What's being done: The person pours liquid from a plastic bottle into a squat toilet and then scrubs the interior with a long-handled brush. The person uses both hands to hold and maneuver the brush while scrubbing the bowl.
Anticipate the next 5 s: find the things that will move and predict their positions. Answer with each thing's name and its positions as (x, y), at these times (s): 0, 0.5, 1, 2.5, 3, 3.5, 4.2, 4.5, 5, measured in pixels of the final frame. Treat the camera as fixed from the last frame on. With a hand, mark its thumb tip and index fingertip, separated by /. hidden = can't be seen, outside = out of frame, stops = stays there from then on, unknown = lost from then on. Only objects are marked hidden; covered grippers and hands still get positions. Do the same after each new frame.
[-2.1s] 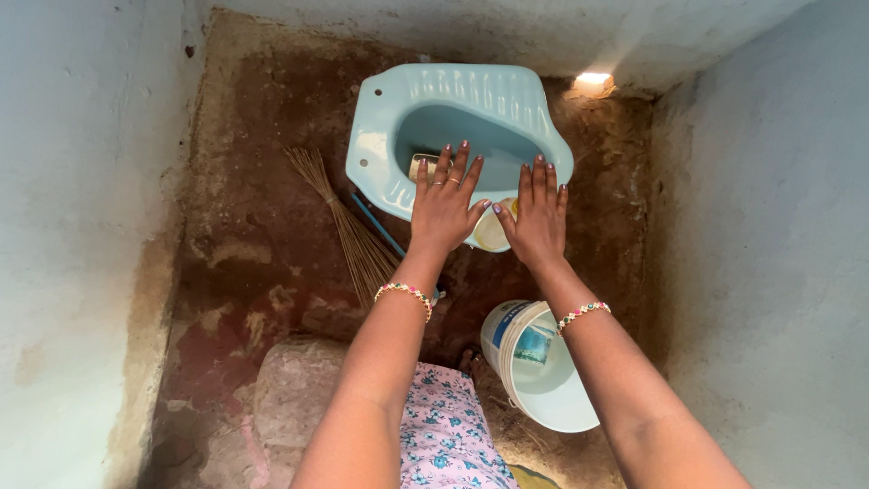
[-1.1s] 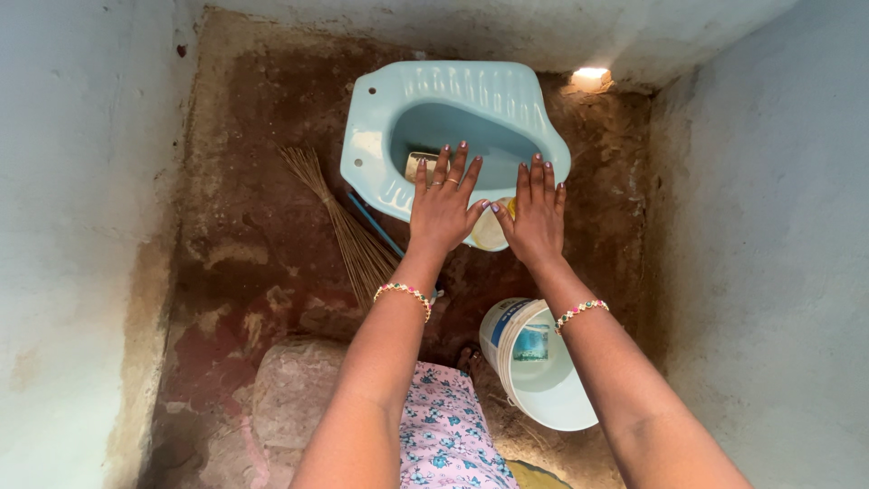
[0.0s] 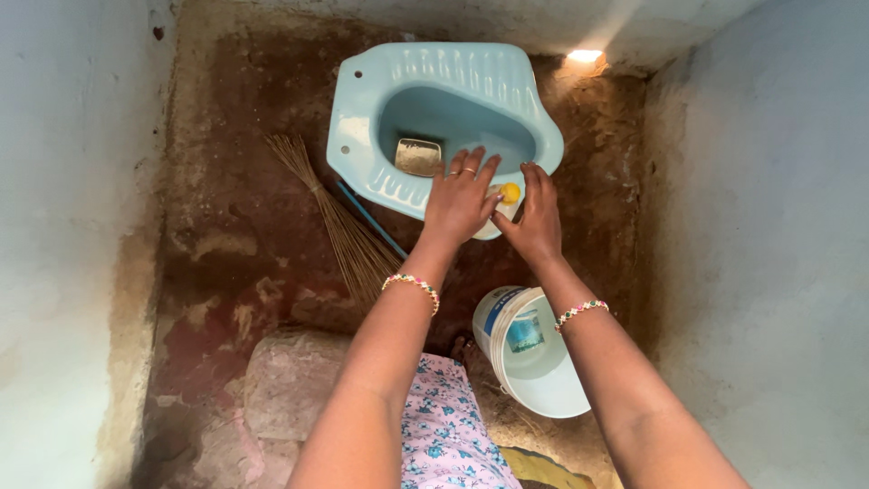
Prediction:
yellow bottle cap: (509, 193) (505, 194) (507, 199) (521, 146) (525, 147) (522, 133) (524, 143) (522, 146) (513, 151)
left hand: (498, 196)/(495, 156) (484, 202)/(498, 180) (490, 212)/(498, 183) (526, 161)/(531, 115) (521, 166)/(535, 140) (535, 149)/(547, 109) (510, 154)/(548, 131) (508, 155)/(537, 136) (496, 160)/(531, 147)
right hand: (493, 212)/(525, 166) (498, 206)/(512, 183) (500, 208)/(509, 190) (490, 222)/(514, 170) (489, 222)/(519, 169) (491, 210)/(520, 157) (492, 212)/(518, 159) (490, 218)/(515, 165) (489, 220)/(512, 168)

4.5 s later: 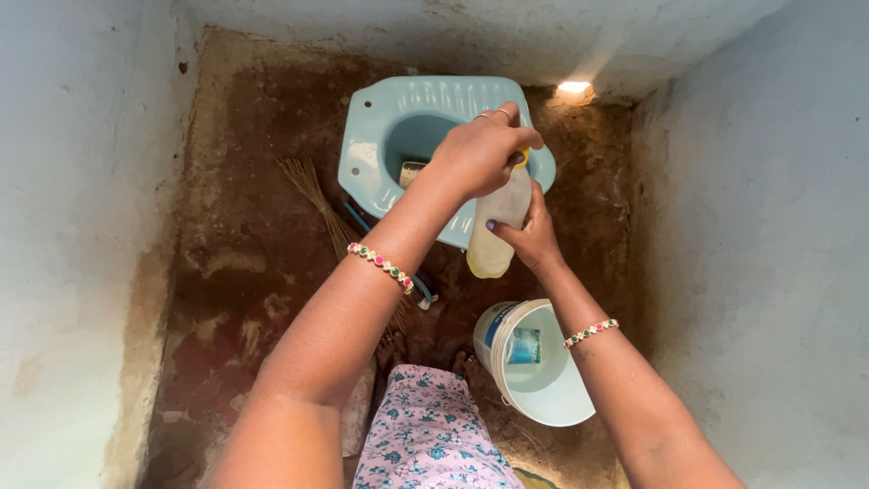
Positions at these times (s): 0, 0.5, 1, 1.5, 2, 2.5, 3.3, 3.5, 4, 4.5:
yellow bottle cap: (521, 156) (514, 160) (516, 149) (509, 158) (506, 146) (506, 155) (505, 155) (506, 146) (501, 146) (496, 140)
left hand: (509, 163)/(536, 147) (498, 167)/(530, 157) (522, 158)/(515, 143) (488, 167)/(522, 150) (526, 154)/(489, 132) (499, 161)/(517, 149) (492, 165)/(513, 153) (514, 155)/(503, 141) (521, 150)/(505, 115) (512, 150)/(490, 134)

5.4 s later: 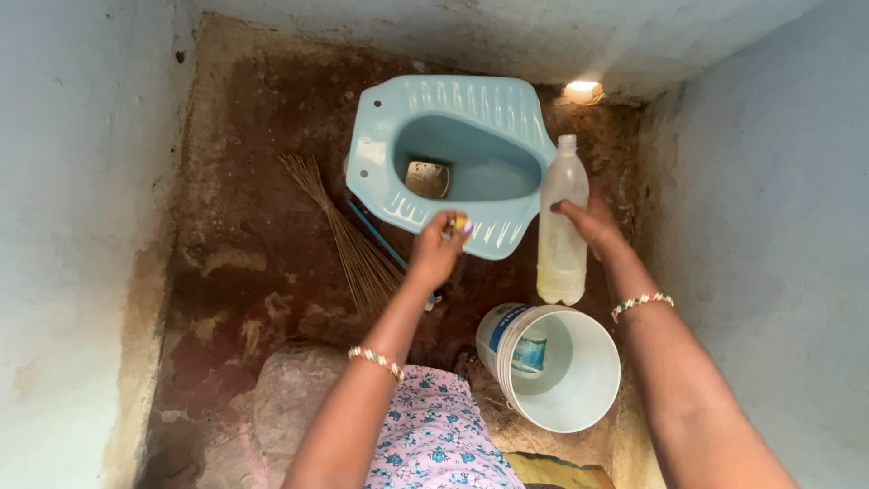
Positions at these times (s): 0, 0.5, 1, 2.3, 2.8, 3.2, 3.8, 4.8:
clear plastic bottle: (563, 224) (570, 205) (567, 183) (481, 211) (516, 266) (529, 288) (561, 304) (621, 255)
yellow bottle cap: (460, 223) (458, 248) (446, 259) (443, 262) (454, 274) (470, 286) (482, 300) (492, 281)
left hand: (469, 228)/(464, 222) (466, 253)/(462, 244) (455, 260)/(450, 254) (452, 264)/(445, 255) (463, 277)/(455, 267) (478, 289)/(471, 279) (492, 304)/(483, 293) (503, 284)/(493, 274)
right hand: (556, 208)/(571, 185) (558, 186)/(568, 173) (550, 161)/(561, 142) (458, 202)/(475, 166) (499, 259)/(515, 223) (511, 279)/(524, 245) (542, 289)/(560, 257) (605, 234)/(615, 217)

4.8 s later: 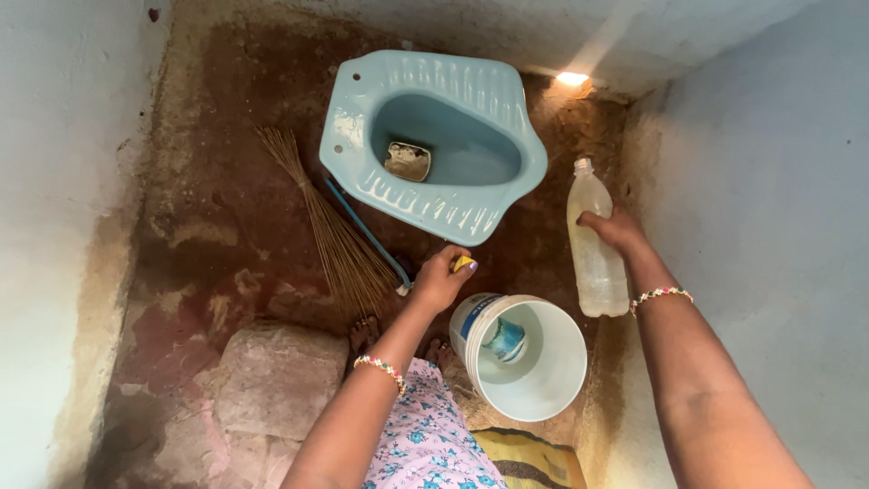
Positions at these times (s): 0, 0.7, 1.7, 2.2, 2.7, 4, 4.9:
clear plastic bottle: (595, 242) (575, 147) (530, 129) (560, 164) (584, 230) (538, 254) (503, 170)
yellow bottle cap: (463, 262) (452, 227) (415, 191) (410, 226) (421, 245) (417, 272) (378, 261)
left hand: (473, 266)/(465, 256) (461, 232)/(455, 216) (426, 200)/(419, 180) (417, 230)/(411, 213) (428, 252)/(423, 235) (425, 277)/(417, 260) (386, 267)/(379, 250)
right hand: (580, 220)/(592, 204) (569, 129)/(592, 104) (513, 110)/(536, 83) (545, 143)/(559, 113) (571, 209)/(584, 193) (516, 242)/(536, 202) (480, 156)/(507, 129)

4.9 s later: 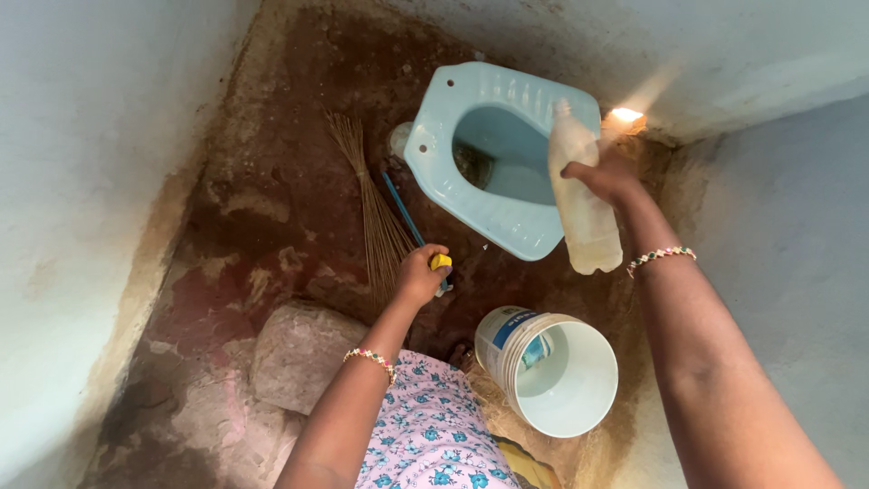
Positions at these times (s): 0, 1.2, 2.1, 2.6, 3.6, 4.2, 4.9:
clear plastic bottle: (580, 192) (574, 164) (635, 200) (616, 264) (575, 251) stops
yellow bottle cap: (441, 261) (456, 246) (456, 253) (467, 242) (558, 175) (559, 167) (568, 177)
left hand: (449, 267)/(443, 250) (464, 254)/(459, 237) (464, 260)/(460, 243) (474, 250)/(471, 231) (566, 181)/(558, 161) (573, 174)/(561, 139) (575, 184)/(582, 143)
right hand: (563, 175)/(587, 154) (561, 146)/(583, 126) (631, 178)/(648, 165) (614, 248)/(634, 230) (563, 258)/(586, 205) (561, 254)/(582, 202) (558, 256)/(580, 201)

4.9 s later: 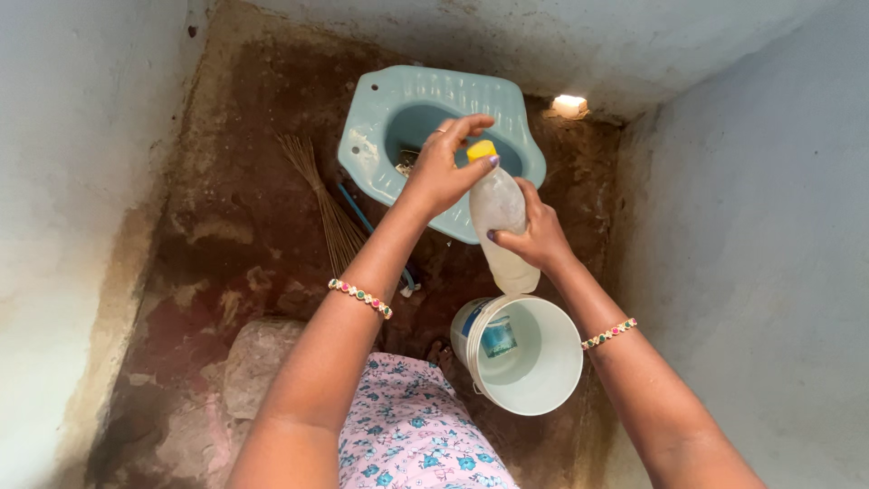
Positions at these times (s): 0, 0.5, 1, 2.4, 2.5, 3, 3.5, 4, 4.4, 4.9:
clear plastic bottle: (502, 227) (491, 238) (416, 259) (312, 241) (314, 241) (288, 251) stops
yellow bottle cap: (481, 152) (483, 182) (402, 221) (304, 244) (306, 245) (281, 257) stops
blue long-handled toilet brush: (372, 231) (372, 231) (372, 231) (372, 231) (362, 223) (361, 223) (319, 262) (350, 281) (375, 276) (448, 294)
left hand: (488, 158)/(489, 119) (478, 183)/(466, 142) (420, 219)/(414, 190) (330, 240)/(318, 223) (334, 242)/(321, 225) (332, 242)/(323, 233) (361, 233)/(351, 223) (395, 299)/(387, 281) (433, 340)/(426, 322) (484, 375)/(480, 350)
right hand: (492, 233)/(508, 179) (477, 245)/(495, 187) (423, 264)/(433, 213) (421, 231)/(434, 214) (421, 230)/(433, 211) (420, 240)/(427, 224) (408, 305)/(410, 279) (416, 298)/(408, 307) (424, 324)/(423, 324) (464, 328)/(449, 324)

